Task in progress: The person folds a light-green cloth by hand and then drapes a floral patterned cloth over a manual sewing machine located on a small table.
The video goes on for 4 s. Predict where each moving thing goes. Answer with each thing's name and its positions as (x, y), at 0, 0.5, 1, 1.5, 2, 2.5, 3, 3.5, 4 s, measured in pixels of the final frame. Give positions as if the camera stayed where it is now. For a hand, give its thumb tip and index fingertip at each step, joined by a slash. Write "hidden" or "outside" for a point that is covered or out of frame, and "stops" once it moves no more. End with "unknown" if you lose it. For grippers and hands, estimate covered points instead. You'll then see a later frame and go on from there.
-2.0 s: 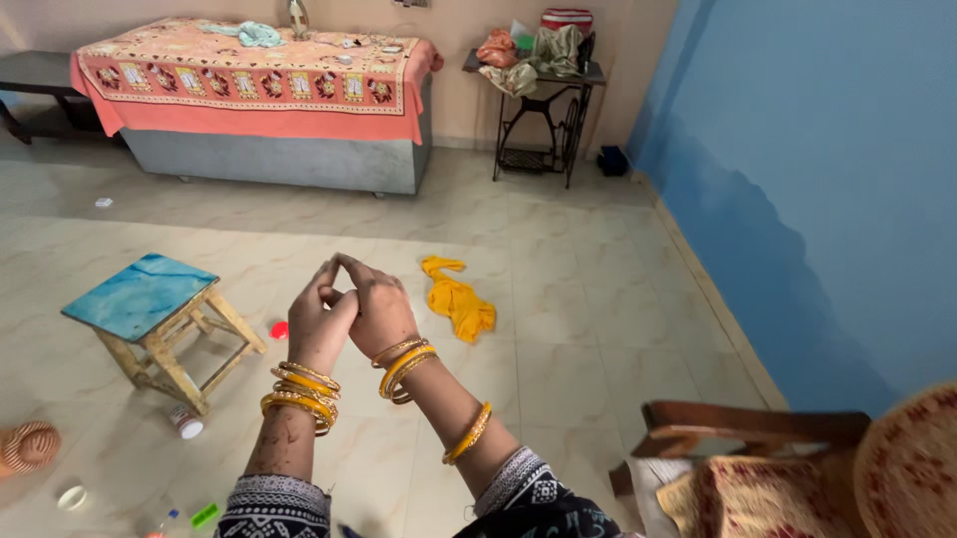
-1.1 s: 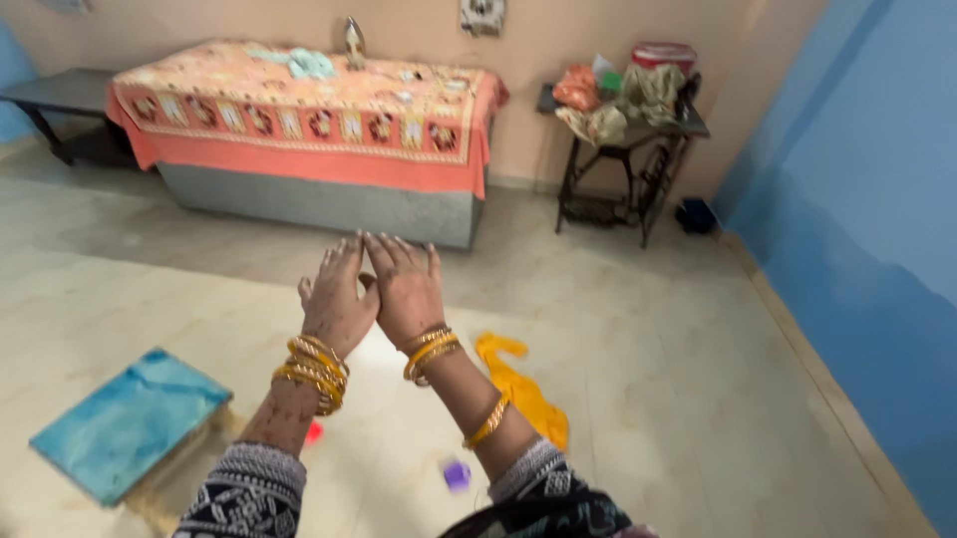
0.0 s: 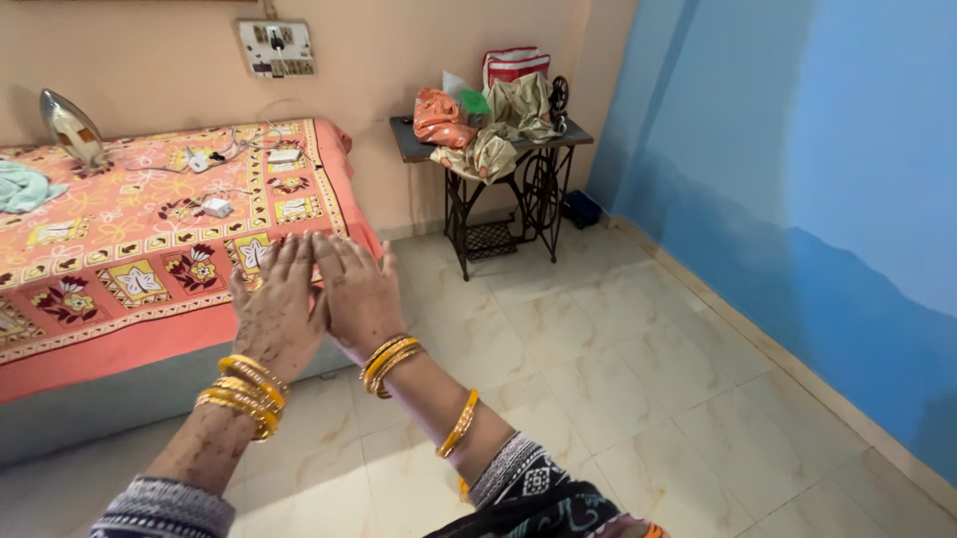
light-green patterned cloth: (21, 187) (21, 187) (21, 187) (21, 187) (21, 187) (21, 187) (21, 187) (21, 187) (1, 150)
left hand: (327, 292)/(303, 238) (279, 203)/(267, 166) (323, 141)/(318, 114) (292, 124)/(291, 99) (256, 115)/(254, 92) (197, 111)/(188, 86) (106, 178)/(108, 168) (96, 223)/(97, 220) (100, 168)/(101, 171)
right hand: (317, 285)/(320, 237) (277, 197)/(278, 159) (321, 137)/(327, 111) (294, 119)/(299, 100) (265, 120)/(265, 99) (201, 109)/(198, 88) (137, 185)/(134, 170) (152, 225)/(154, 217) (124, 194)/(140, 174)

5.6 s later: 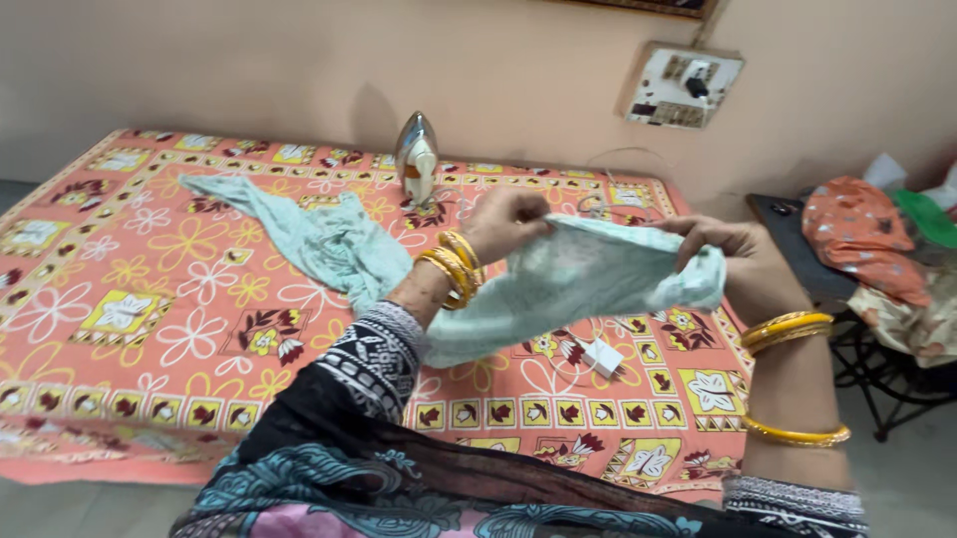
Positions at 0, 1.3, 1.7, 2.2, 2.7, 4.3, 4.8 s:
light-green patterned cloth: (493, 299) (568, 286) (584, 358) (592, 403) (713, 394) (774, 501) outside
left hand: (548, 231)/(545, 223) (508, 156)/(520, 140) (710, 251)/(706, 219) (746, 253)/(741, 225) (659, 328)/(649, 305) (951, 408)/outside (945, 520)/outside
right hand: (681, 273)/(679, 276) (938, 307)/outside (752, 276)/(731, 249) (734, 301)/(733, 243) outside outside/(948, 447) unknown

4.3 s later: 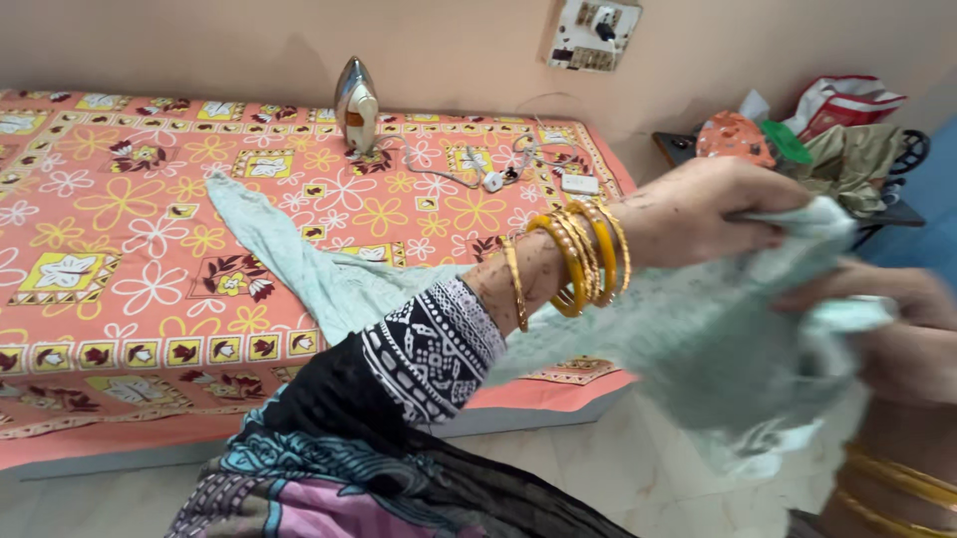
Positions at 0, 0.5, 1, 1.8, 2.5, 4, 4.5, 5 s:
light-green patterned cloth: (673, 329) (699, 395) (851, 437) (598, 354) (575, 250) (399, 294) (405, 275) (399, 290)
left hand: (783, 253)/(817, 207) (787, 357)/(803, 317) (792, 297)/(796, 277) (645, 254)/(634, 232) (511, 132)/(494, 128) (385, 185)/(386, 183) (363, 160)/(359, 153) (389, 179)/(392, 177)

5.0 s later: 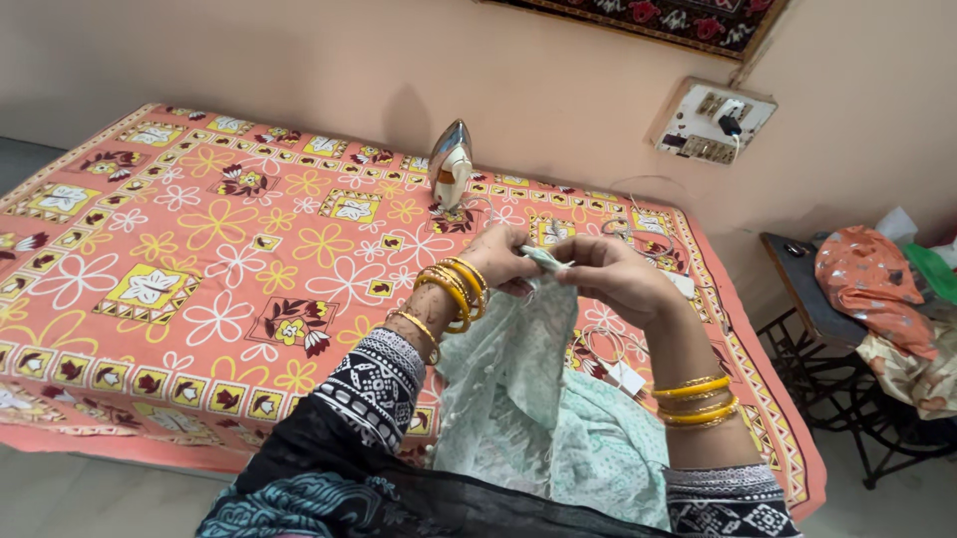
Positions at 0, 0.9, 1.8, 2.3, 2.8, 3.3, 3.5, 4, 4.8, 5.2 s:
light-green patterned cloth: (531, 396) (529, 390) (636, 382) (707, 391) (770, 417) (867, 442) (830, 509) (654, 483) outside (745, 527)
left hand: (540, 269)/(540, 262) (526, 238)/(536, 221) (597, 341)/(594, 326) (617, 355)/(625, 332) (624, 279)/(624, 267) (721, 257)/(707, 251) (700, 283)/(699, 277) (585, 305)/(580, 295) (717, 401)/(706, 386) (692, 470)/(685, 441)
right hand: (560, 275)/(547, 262) (572, 243)/(565, 237) (764, 220)/(758, 212) (953, 270)/(950, 269) outside outside outside outside (776, 430)/(767, 424) outside

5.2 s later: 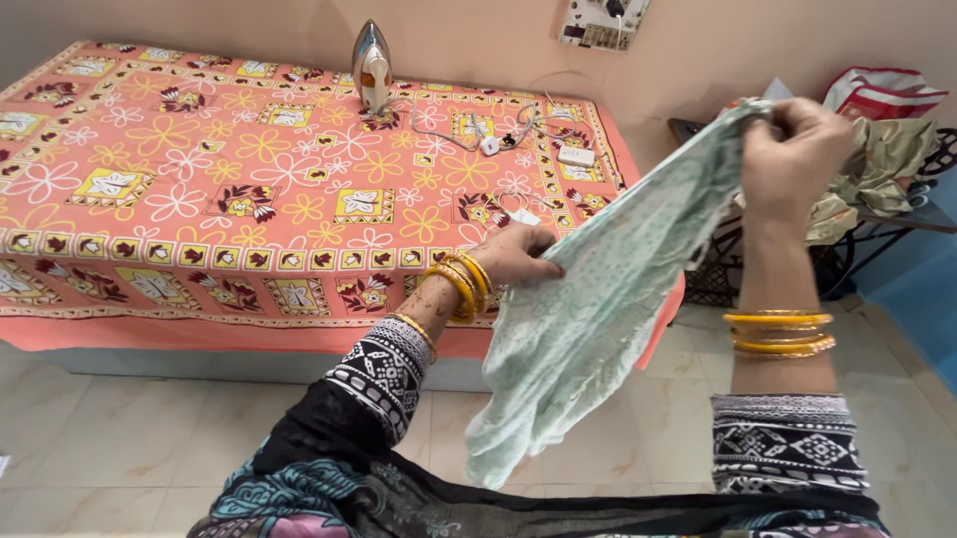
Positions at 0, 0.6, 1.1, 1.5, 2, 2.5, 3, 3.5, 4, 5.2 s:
light-green patterned cloth: (598, 306) (537, 264) (584, 289) (595, 316) (602, 325) (543, 341) (558, 319) (552, 292) (574, 308) (519, 299)
left hand: (557, 275)/(556, 262) (469, 125)/(462, 110) (511, 218)/(506, 199) (494, 231)/(492, 223) (541, 193)/(533, 187) (587, 224)/(586, 210) (569, 235)/(564, 222) (501, 203)/(500, 196) (532, 293)/(533, 282) (430, 165)/(412, 159)
right hand: (754, 113)/(747, 119) (698, 221)/(694, 219) (820, 160)/(825, 164) (815, 192)/(813, 197) (759, 185)/(761, 183) (615, 237)/(610, 233) (649, 200)/(647, 199) (664, 206)/(659, 203) (674, 176)/(671, 172) (643, 239)/(634, 237)

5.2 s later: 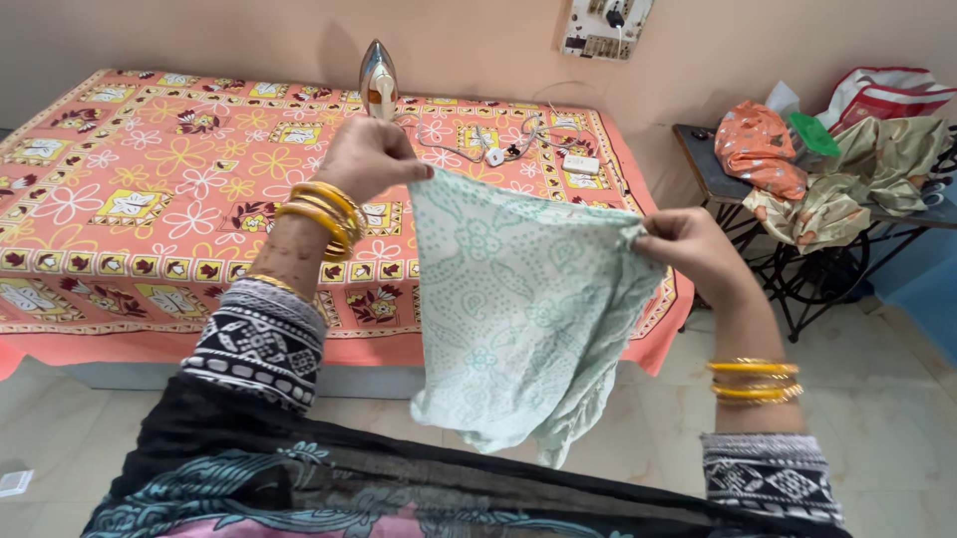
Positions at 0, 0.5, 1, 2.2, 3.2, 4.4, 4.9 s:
light-green patterned cloth: (516, 306) (526, 323) (501, 350) (469, 331) (467, 288) (477, 279) (539, 294)
left hand: (428, 175)/(411, 170) (454, 189)/(448, 182) (543, 243)/(536, 235) (477, 184)/(490, 191) (351, 160)/(370, 151) (325, 145)/(329, 138) (301, 136)/(313, 116)
right hand: (637, 246)/(629, 245) (618, 206)/(616, 210) (568, 230)/(560, 233) (503, 286)/(497, 267) (620, 256)/(611, 254) (666, 208)/(671, 200) (774, 213)/(788, 164)

